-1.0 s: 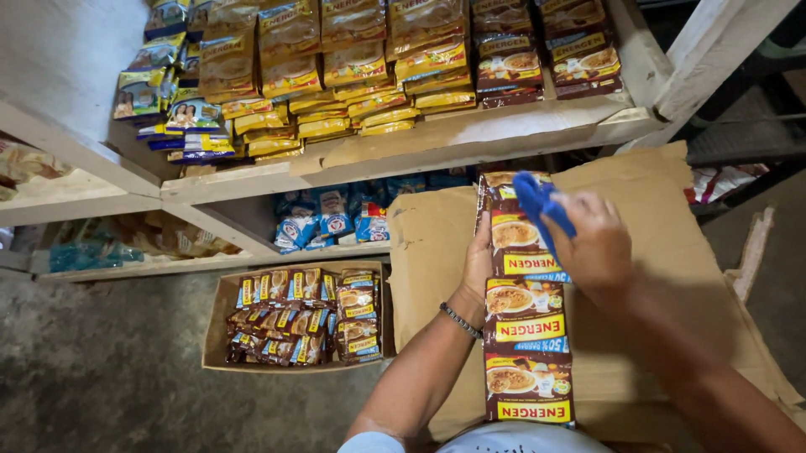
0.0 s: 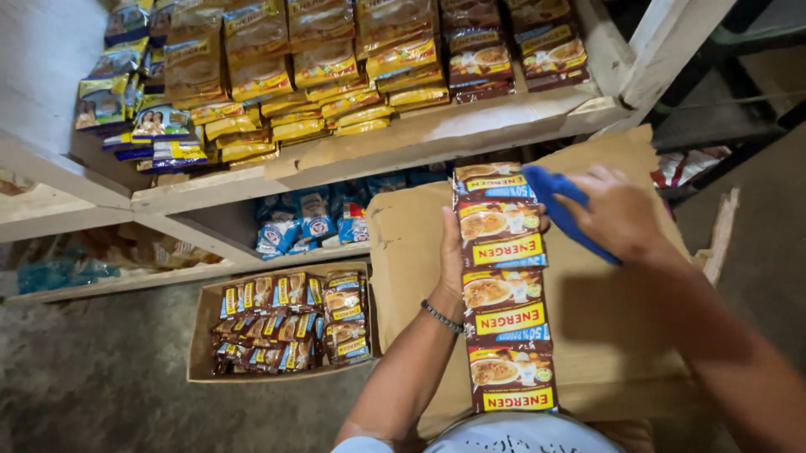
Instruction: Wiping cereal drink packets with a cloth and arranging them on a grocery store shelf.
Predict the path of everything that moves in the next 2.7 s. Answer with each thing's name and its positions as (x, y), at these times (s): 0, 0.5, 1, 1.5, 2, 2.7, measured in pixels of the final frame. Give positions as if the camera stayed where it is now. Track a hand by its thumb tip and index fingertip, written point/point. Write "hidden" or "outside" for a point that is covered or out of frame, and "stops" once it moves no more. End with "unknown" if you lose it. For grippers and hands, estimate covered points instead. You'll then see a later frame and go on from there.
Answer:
blue cloth: (563, 208) (531, 258) (506, 182) (519, 255) (444, 260) (544, 259)
left hand: (444, 200)/(518, 193) (451, 207)/(503, 204) (463, 212)/(508, 209) (460, 211)/(503, 208) (448, 213)/(489, 213) (442, 207)/(517, 207)
right hand: (559, 197)/(563, 181) (546, 268)/(539, 250) (510, 177)/(519, 153) (531, 266)/(520, 242) (449, 276)/(432, 254) (554, 276)/(531, 263)

